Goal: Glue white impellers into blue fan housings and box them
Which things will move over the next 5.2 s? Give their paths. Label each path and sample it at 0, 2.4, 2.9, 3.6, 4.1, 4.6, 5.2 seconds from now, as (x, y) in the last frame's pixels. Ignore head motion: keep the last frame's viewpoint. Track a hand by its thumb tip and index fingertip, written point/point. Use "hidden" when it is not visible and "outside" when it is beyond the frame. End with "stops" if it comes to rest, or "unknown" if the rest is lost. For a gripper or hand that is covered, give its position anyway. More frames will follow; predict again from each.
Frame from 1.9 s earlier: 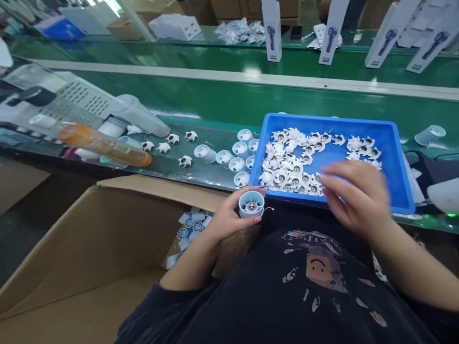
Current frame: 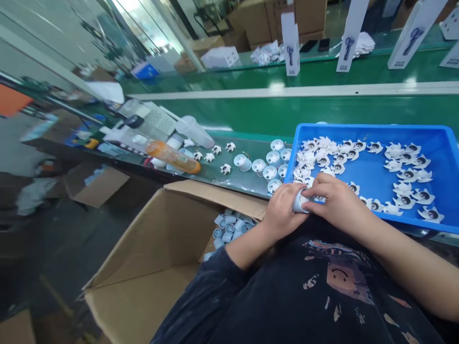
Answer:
light blue fan housing: (301, 201) (313, 123) stops
light blue fan housing: hidden hidden (207, 190) (404, 243) (368, 231) (288, 208) (294, 206)

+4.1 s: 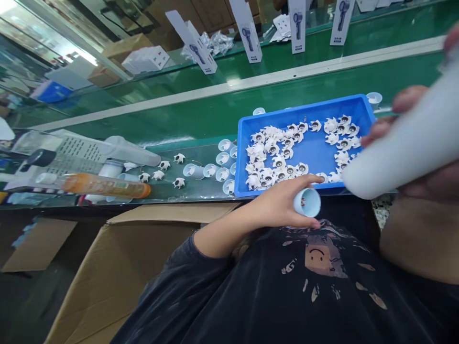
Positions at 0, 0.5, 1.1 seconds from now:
light blue fan housing: (307, 203) (238, 203) (244, 200)
left hand: (316, 227)/(322, 184) (249, 215)/(244, 187) (256, 212)/(249, 185)

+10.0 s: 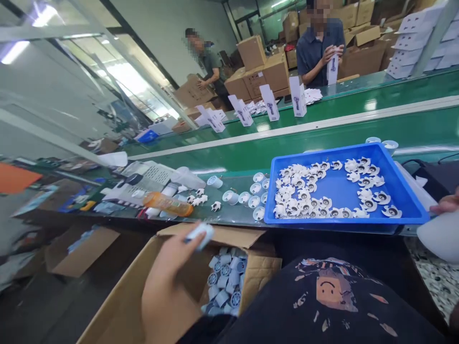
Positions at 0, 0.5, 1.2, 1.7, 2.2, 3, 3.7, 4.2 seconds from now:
white glue dispenser: hidden outside (446, 178) (443, 184) (414, 180) stops
light blue fan housing: (200, 235) (296, 180) (361, 234) (353, 223) (277, 202) (296, 202) (304, 220) (302, 202)
left hand: (216, 229)/(220, 226) (300, 191)/(300, 161) (381, 250)/(379, 230) (358, 246)/(364, 212) (283, 209)/(278, 190) (289, 213)/(287, 189) (305, 226)/(303, 206) (301, 210)/(302, 189)

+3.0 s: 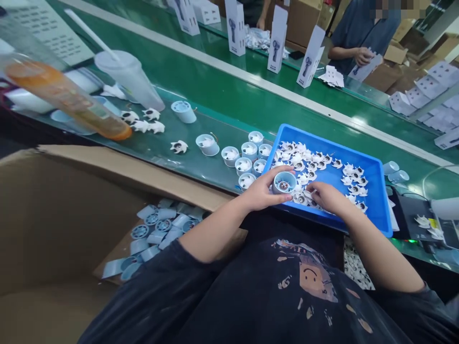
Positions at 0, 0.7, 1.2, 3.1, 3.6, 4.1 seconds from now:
white glue dispenser: (447, 211) (447, 211) (447, 211) (447, 211) (427, 230) (417, 240)
light blue fan housing: (284, 184) (297, 206) (306, 188) (358, 145) stops
light blue fan housing: hidden hidden hidden hidden (134, 198) (313, 158)
left hand: (291, 198)/(293, 170) (296, 214)/(304, 195) (297, 197)/(306, 177) unknown
right hand: (310, 194)/(306, 190) (301, 210)/(295, 204) (331, 220)/(325, 209) unknown

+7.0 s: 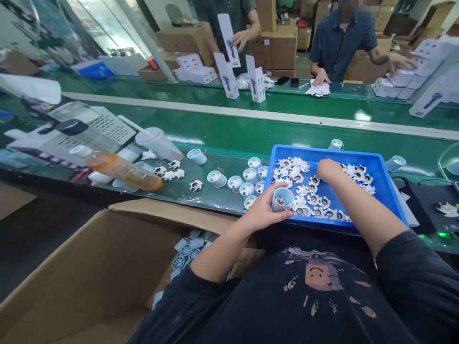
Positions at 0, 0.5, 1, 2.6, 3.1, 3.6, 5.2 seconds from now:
white glue dispenser: (441, 207) (441, 207) hidden hidden hidden (439, 218) (427, 206)
light blue fan housing: (282, 200) (295, 203) (296, 211) (297, 145) stops
light blue fan housing: hidden hidden hidden hidden hidden (235, 189) (258, 213)
left hand: (293, 213)/(288, 187) (302, 218)/(304, 190) (307, 209)/(316, 195) unknown
right hand: (313, 173)/(320, 170) (317, 192)/(311, 186) (301, 209)/(302, 205) unknown

